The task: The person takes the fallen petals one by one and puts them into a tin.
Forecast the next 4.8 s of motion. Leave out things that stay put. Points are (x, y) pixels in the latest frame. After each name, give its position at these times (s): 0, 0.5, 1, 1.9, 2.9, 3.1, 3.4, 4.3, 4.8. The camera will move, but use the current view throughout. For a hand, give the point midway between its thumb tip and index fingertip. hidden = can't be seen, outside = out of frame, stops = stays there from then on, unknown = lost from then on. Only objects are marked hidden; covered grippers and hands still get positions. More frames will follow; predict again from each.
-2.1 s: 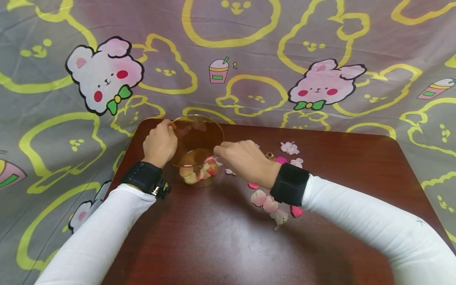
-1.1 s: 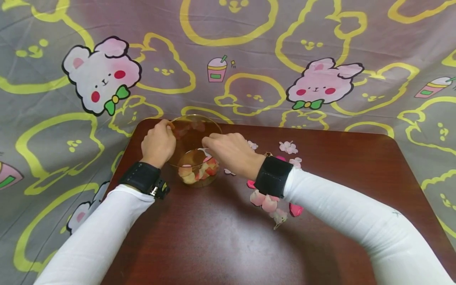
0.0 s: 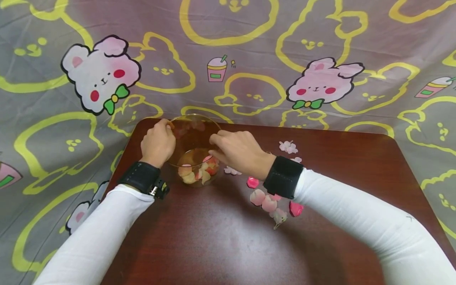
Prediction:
right hand: (204, 150) (222, 157) (231, 172) (244, 191) (244, 193) (243, 191) (240, 185) (231, 173) (222, 165)

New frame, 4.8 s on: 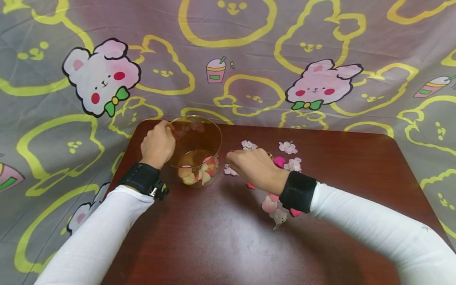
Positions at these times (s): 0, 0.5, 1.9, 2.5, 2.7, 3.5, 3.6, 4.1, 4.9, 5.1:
light pink and cream petal: hidden (218, 156) (200, 161) stops
right hand: (221, 166) (211, 157) (201, 146) (219, 145) (224, 147) (236, 144) (235, 145) (227, 152) (227, 163) (228, 163)

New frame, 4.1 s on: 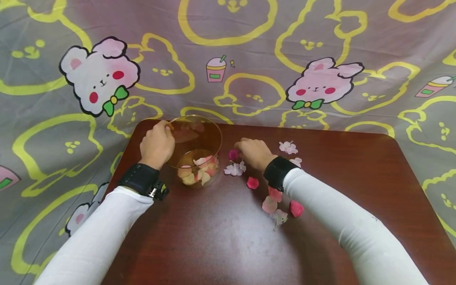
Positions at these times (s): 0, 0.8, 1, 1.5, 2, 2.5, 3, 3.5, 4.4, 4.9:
magenta petal: (234, 154) (232, 155) hidden hidden hidden (234, 133) (223, 123) (209, 136) (203, 155) (203, 155)
right hand: (227, 152) (228, 163) (229, 163) (230, 162) (229, 153) (225, 137) (213, 128) (202, 141) (211, 152) (229, 162)

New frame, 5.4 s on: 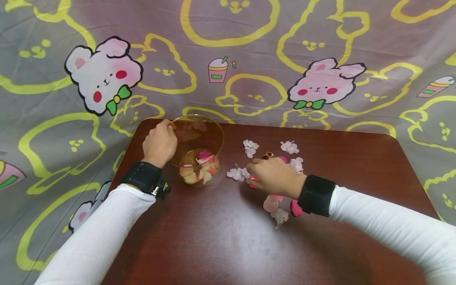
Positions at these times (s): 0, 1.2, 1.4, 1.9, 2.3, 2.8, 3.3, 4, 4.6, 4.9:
round pink petal: (271, 204) (270, 207) (269, 208) (263, 198) (256, 190) (247, 175) (232, 161) (210, 147) (205, 149) (204, 157)
right hand: (239, 178) (255, 200) (255, 199) (248, 193) (243, 184) (235, 171) (220, 157) (201, 143) stops

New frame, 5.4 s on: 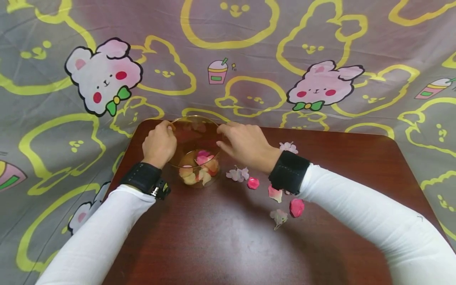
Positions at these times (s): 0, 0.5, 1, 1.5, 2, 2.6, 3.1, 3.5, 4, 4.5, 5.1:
pale pink blossom sprig: (296, 165) (296, 165) (296, 165) (296, 165) (296, 165) (296, 165) (296, 165) (296, 165) hidden hidden (275, 174)
right hand: (209, 140) (220, 140) (227, 146) (235, 154) (245, 166) (255, 171) (262, 176) (262, 176) (262, 175) (257, 166) (254, 161)

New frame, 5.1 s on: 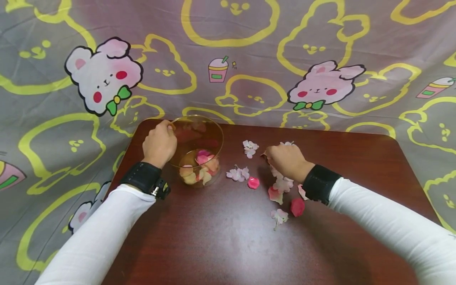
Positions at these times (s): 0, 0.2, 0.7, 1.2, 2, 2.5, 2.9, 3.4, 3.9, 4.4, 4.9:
light pink petal: hidden hidden hidden hidden hidden hidden hidden hidden (213, 142) (207, 138) (198, 155)
pale pink blossom sprig: (276, 172) (272, 170) (262, 166) (261, 164) (252, 161) (244, 160) (234, 158) (228, 156) (228, 169) stops
right hand: (255, 160) (256, 159) (255, 157) (253, 154) (243, 152) (235, 149) (228, 145) (217, 140) (207, 137) (199, 138) (200, 141)

